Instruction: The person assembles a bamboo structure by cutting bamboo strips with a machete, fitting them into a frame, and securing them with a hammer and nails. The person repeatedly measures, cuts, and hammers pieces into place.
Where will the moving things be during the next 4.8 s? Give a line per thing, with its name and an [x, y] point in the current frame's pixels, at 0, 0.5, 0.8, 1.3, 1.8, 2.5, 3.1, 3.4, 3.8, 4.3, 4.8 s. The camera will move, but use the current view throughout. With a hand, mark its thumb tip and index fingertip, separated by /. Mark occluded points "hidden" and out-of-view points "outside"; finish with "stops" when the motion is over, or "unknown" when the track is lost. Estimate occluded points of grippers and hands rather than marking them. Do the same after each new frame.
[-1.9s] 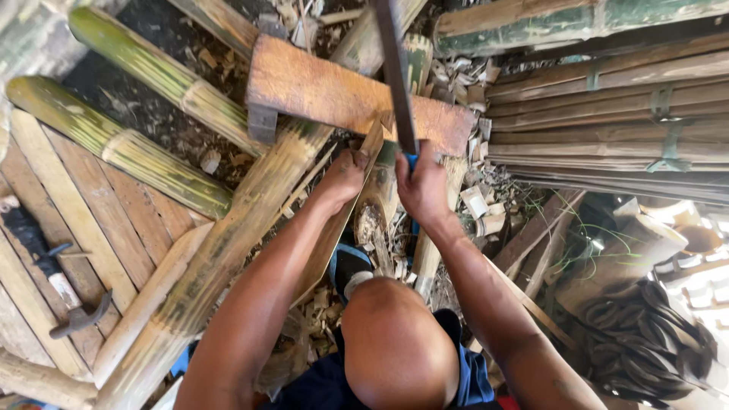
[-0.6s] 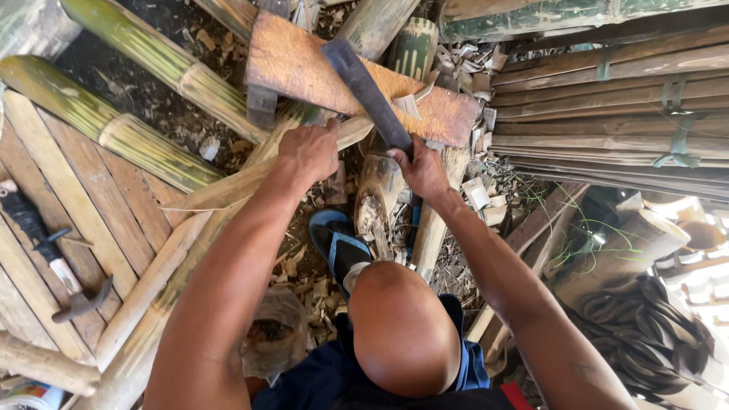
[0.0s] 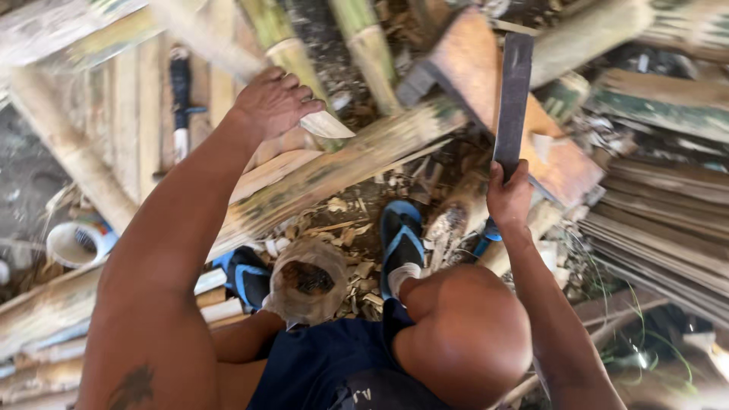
machete with blue handle: [511, 120] [384, 68] [373, 66] [371, 67] [375, 68] [372, 65] [376, 60] [502, 84] [563, 129] [548, 151] [591, 109]
flat bamboo strip with pointed ends: [245, 68] [260, 75] [262, 72] [270, 73] [270, 72] [274, 68] [280, 61] [422, 110] [501, 171] [507, 213] [551, 125]
left hand: [299, 115]/[323, 103] [272, 123]/[304, 114] [275, 125]/[304, 114] [281, 125]/[308, 114] [273, 122]/[304, 110] [307, 103]/[267, 91] [306, 120]/[284, 92] [390, 153]/[390, 131] [495, 175]/[496, 160] [494, 240]/[510, 205] [494, 199]/[483, 162]
right hand: [493, 165]/[508, 170] [399, 112]/[406, 107] [382, 106]/[392, 110] [381, 107]/[392, 105] [384, 107]/[395, 107] [383, 107]/[392, 105] [385, 102]/[398, 105] [469, 152]/[486, 132] [532, 209]/[558, 189] [512, 217]/[540, 199] [533, 184]/[548, 169]

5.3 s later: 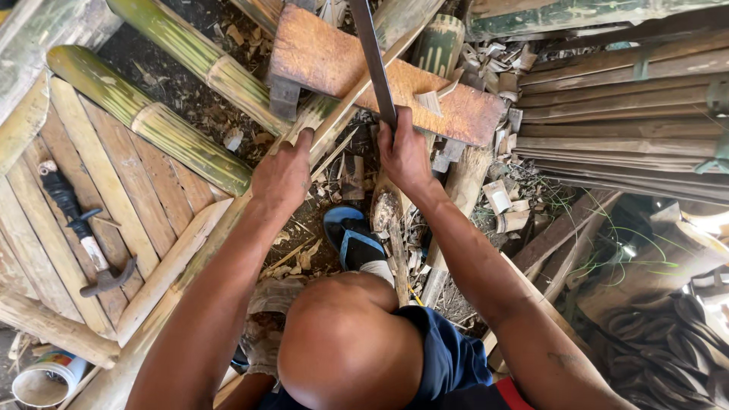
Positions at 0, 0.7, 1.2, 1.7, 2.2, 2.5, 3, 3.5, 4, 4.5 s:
machete with blue handle: [375, 66] [374, 61] [359, 62] [220, 97] [173, 238] [207, 198] [187, 232] [189, 233] [185, 231] [183, 218]
flat bamboo strip with pointed ends: [359, 89] [369, 88] [357, 94] [196, 193] [203, 265] [226, 261] [228, 266] [226, 263] [242, 268] [236, 261]
left hand: [295, 162]/[303, 139] [312, 176]/[317, 141] [328, 180]/[324, 137] [207, 230]/[212, 236] [200, 278]/[220, 266] [224, 269]/[239, 258] [221, 272]/[236, 260] [226, 276]/[240, 266] [228, 276]/[246, 264] [231, 275]/[247, 263]
right hand: [384, 125]/[394, 113] [384, 111]/[387, 115] [378, 117]/[387, 107] [274, 137]/[273, 113] [241, 260]/[234, 251] [261, 233]/[259, 222] [255, 266]/[254, 259] [239, 276]/[240, 270] [248, 260]/[250, 253] [245, 253]/[248, 243]

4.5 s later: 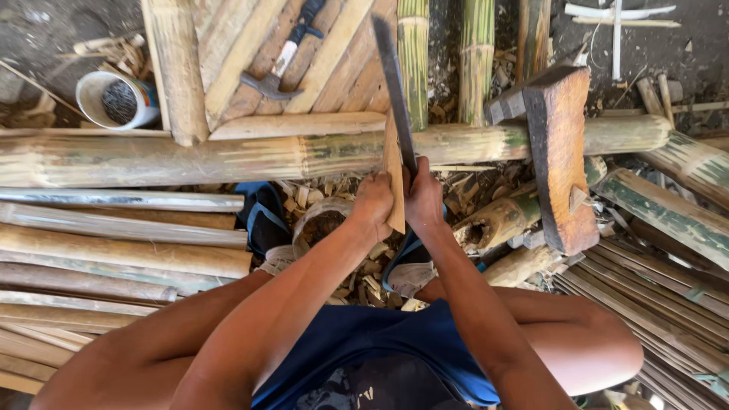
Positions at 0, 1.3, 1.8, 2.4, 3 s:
machete with blue handle: [396, 102] [460, 106] [459, 94] [450, 68] [395, 56]
flat bamboo strip with pointed ends: [393, 169] [401, 71] [407, 100] [404, 108] [398, 107]
left hand: [383, 175]/[393, 177] [404, 80]/[391, 57] [400, 104]/[395, 87] [391, 111]/[389, 102] [390, 103]/[386, 100]
right hand: [405, 170]/[414, 166] [442, 166]/[444, 165] [450, 167]/[456, 164] [451, 137]/[456, 138] [433, 135]/[430, 125]

